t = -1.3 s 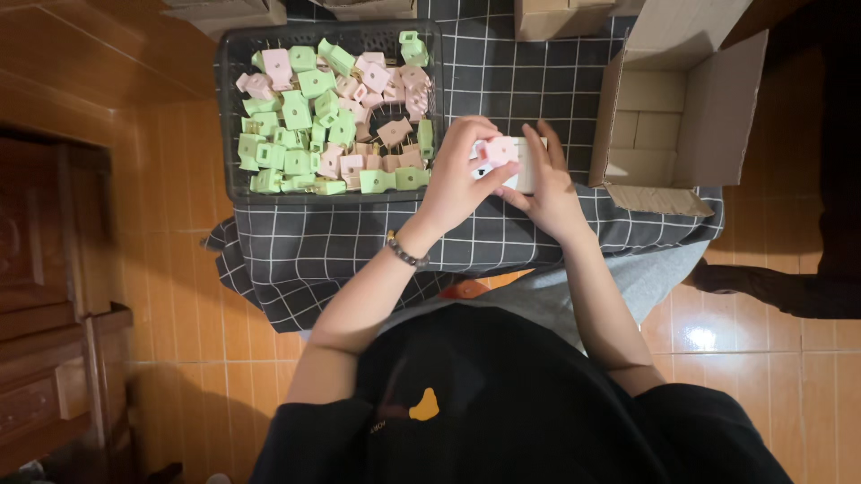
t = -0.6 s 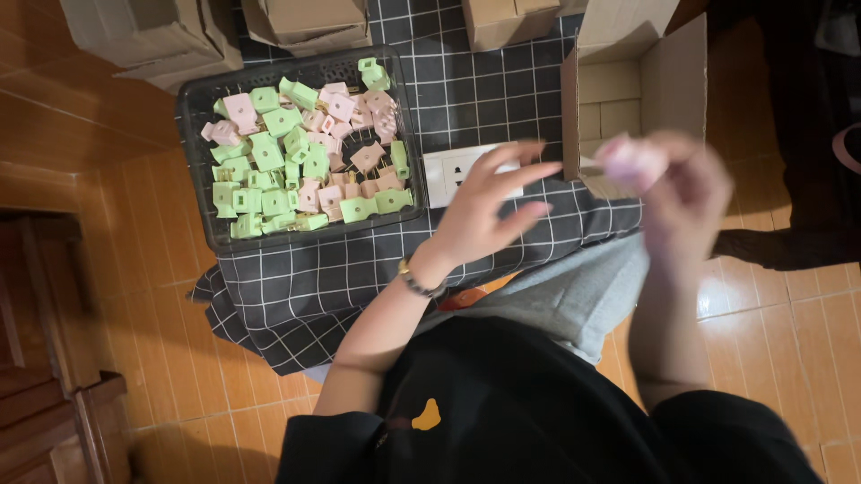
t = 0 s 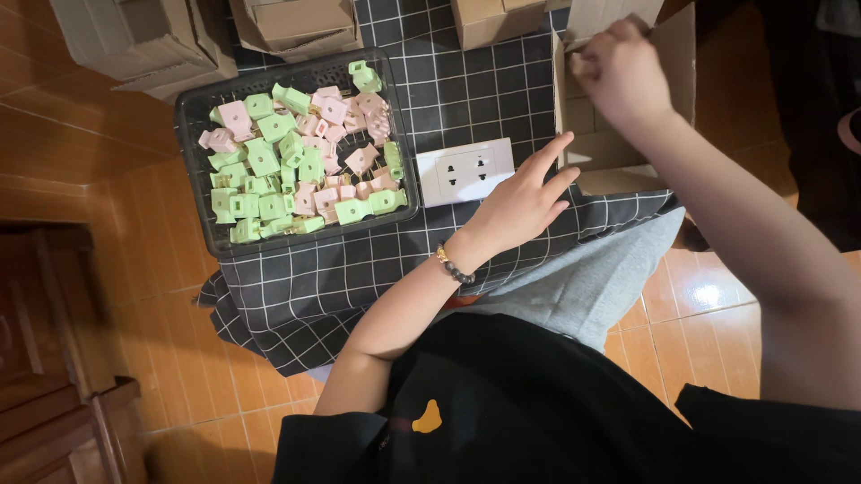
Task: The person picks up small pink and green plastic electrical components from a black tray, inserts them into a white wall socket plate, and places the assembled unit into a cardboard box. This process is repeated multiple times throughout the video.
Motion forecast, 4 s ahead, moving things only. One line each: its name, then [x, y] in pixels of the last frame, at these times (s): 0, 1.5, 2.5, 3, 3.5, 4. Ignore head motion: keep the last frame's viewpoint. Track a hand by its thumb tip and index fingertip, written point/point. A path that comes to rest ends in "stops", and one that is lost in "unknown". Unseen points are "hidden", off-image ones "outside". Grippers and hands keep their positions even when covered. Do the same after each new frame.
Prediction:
pink two-pin plug: [334, 110] hidden [381, 119] [397, 111] [393, 113] [391, 125]
left hand: [562, 205]/[574, 173] [328, 127]/[334, 103] [391, 137]/[390, 88] [383, 116]/[364, 73] [382, 157]/[343, 94] [395, 116]/[366, 82]
right hand: [583, 59]/[592, 61] [498, 227]/[495, 225] [427, 161]/[399, 73] [423, 143]/[423, 89] [434, 152]/[426, 68] [415, 174]/[407, 116]

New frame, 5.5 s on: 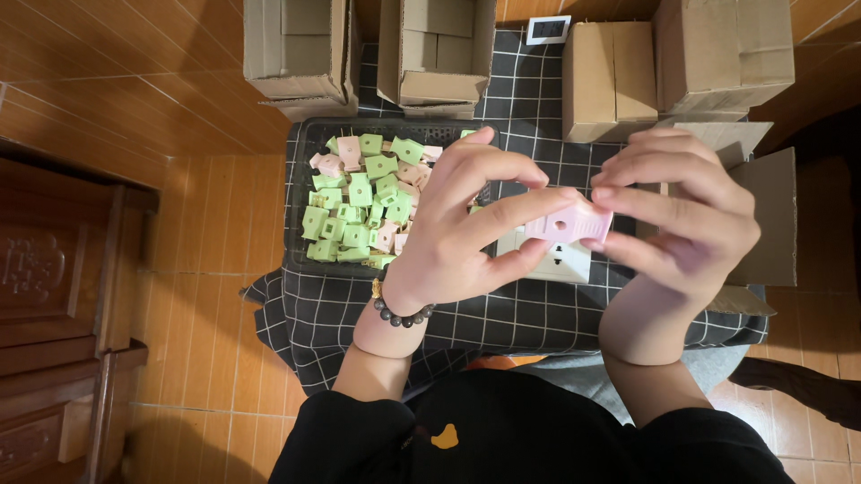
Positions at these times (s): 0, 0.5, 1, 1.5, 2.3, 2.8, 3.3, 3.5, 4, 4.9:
pink two-pin plug: [569, 223] [573, 226] [567, 215] [576, 209] [577, 206] [579, 203] [566, 211] [565, 209] [569, 205] [575, 221]
left hand: [550, 226]/[565, 192] [561, 273]/[542, 198] [560, 213]/[558, 175] [558, 246]/[544, 178] [557, 228]/[556, 186] [549, 229]/[559, 180] [548, 245]/[555, 201] [544, 227]/[549, 190] [547, 232]/[558, 196] [555, 249]/[531, 187]
right hand: [588, 238]/[597, 198] [593, 257]/[597, 203] [577, 249]/[589, 215] [603, 232]/[609, 180] [593, 207]/[602, 168] [592, 219]/[615, 176] [584, 237]/[603, 207] [581, 241]/[602, 204] [586, 217]/[598, 189] [600, 226]/[645, 178]

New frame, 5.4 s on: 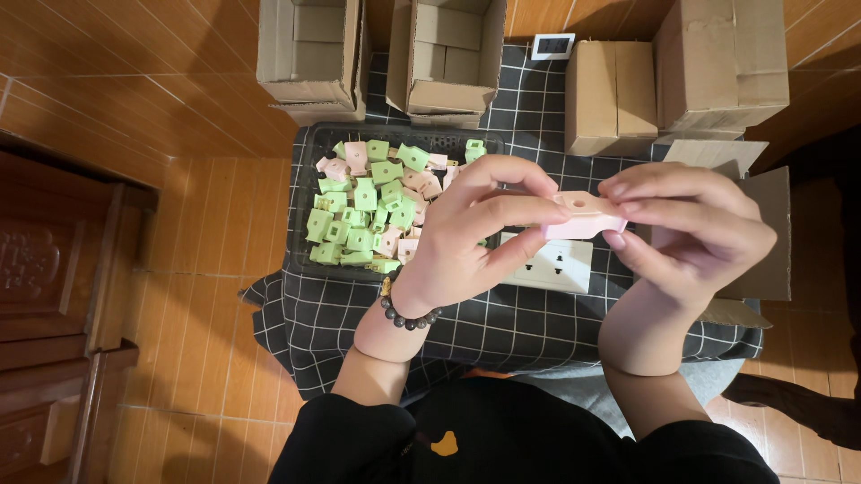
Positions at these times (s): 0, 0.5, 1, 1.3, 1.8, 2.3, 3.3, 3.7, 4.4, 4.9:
pink two-pin plug: [583, 215] [582, 224] [520, 202] [533, 223] hidden hidden hidden hidden [532, 283] [711, 239]
left hand: [549, 218]/[562, 211] [569, 241]/[581, 218] [516, 224]/[536, 181] [532, 238]/[550, 205] [528, 267]/[525, 242] [545, 252]/[538, 261] [573, 260]/[597, 240] [583, 256]/[582, 248] [541, 300]/[547, 263] [547, 348]/[555, 304]
right hand: [607, 224]/[625, 206] [578, 216]/[577, 186] [536, 256]/[535, 221] [534, 288]/[547, 241] [539, 288]/[560, 232] [539, 285]/[560, 233] [545, 286]/[565, 230] [553, 277]/[575, 230] [559, 294]/[580, 244] [709, 250]/[716, 241]

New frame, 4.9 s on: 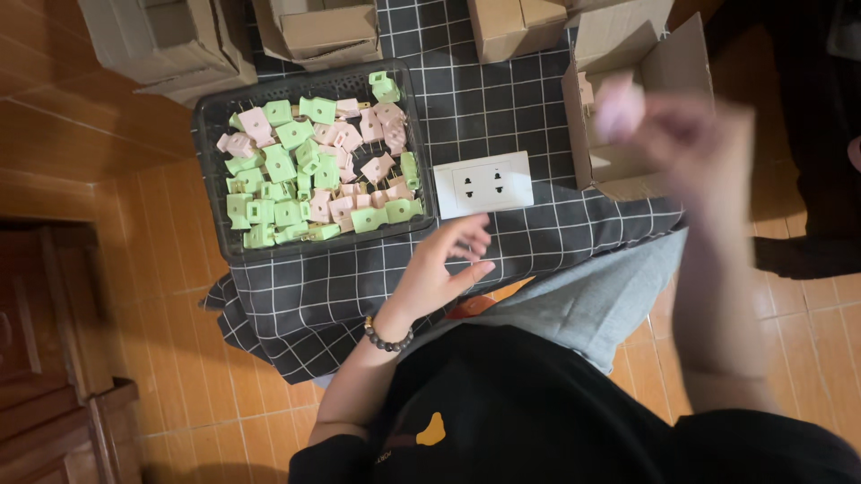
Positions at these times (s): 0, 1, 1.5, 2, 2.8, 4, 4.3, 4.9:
pink two-pin plug: [619, 109] [599, 77] [585, 84] [585, 84] hidden hidden hidden hidden
pink two-pin plug: [378, 168] [378, 168] [378, 168] [398, 161] [463, 140] [467, 116] [468, 124] [466, 123]
left hand: [491, 266]/[488, 221] [492, 274]/[499, 263] [426, 235]/[432, 226] [385, 155]/[385, 159] [413, 175]/[419, 138] [431, 156]/[414, 93] [435, 132]/[421, 84] [434, 143]/[411, 86]
right hand: [615, 120]/[623, 110] [602, 79]/[614, 83] [508, 207]/[513, 205] [484, 234]/[476, 227] [478, 169]/[495, 83] [485, 153]/[490, 68] [482, 165]/[487, 86] [479, 167]/[486, 74]

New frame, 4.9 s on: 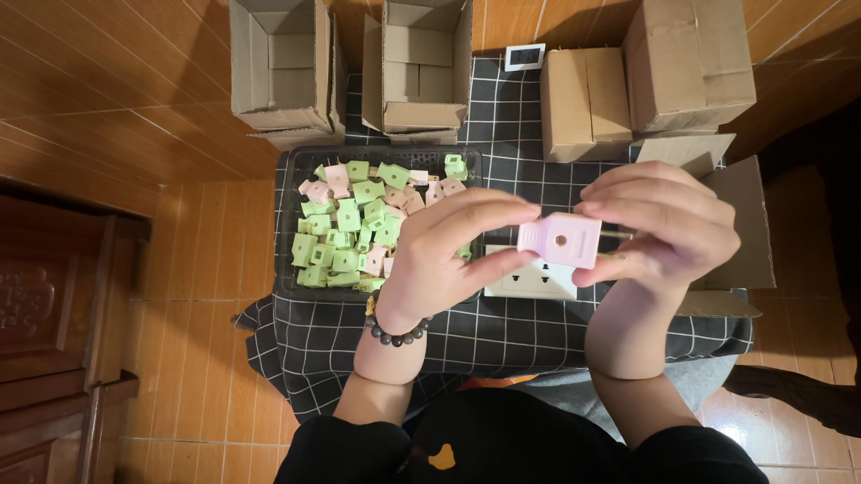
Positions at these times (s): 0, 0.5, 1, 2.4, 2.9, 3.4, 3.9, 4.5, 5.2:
pink two-pin plug: [561, 239] [549, 234] [546, 244] [537, 235] [541, 243] [528, 243] [536, 232] [544, 223] [538, 231]
left hand: [536, 256]/[531, 211] [536, 250]/[535, 206] [545, 263]/[546, 216] [533, 242]/[529, 200] [535, 282]/[515, 208] [549, 282]/[525, 220] [537, 269]/[511, 204] [527, 248]/[518, 197] [532, 257]/[509, 173]
right hand: [569, 282]/[592, 209] [554, 257]/[581, 205] [551, 258]/[555, 199] [558, 248]/[563, 224] [572, 245]/[574, 216] [529, 234]/[529, 205] [556, 244]/[557, 208] [569, 246]/[570, 226] [566, 240]/[575, 237]

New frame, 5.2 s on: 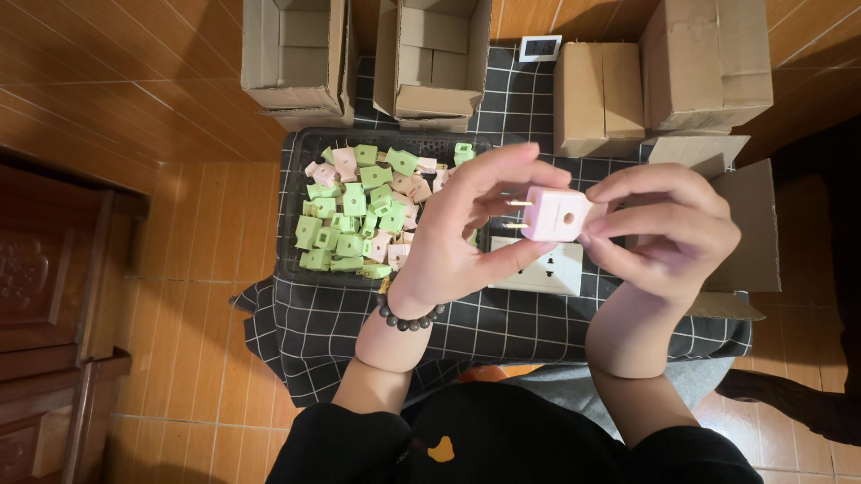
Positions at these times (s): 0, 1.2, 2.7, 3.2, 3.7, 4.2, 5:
pink two-pin plug: [561, 215] [527, 243] hidden hidden [560, 266] [573, 316] [708, 186]
left hand: [553, 242]/[537, 153] [526, 265]/[531, 228] [550, 269]/[557, 262] [574, 258]/[579, 232] [579, 286]/[559, 253] [563, 344]/[557, 282] [536, 336]/[542, 329]
right hand: [585, 228]/[595, 225] [526, 288]/[546, 231] [530, 288]/[551, 230] [530, 287]/[552, 232] [546, 276]/[557, 229] [568, 326]/[576, 302] [711, 182]/[739, 190]

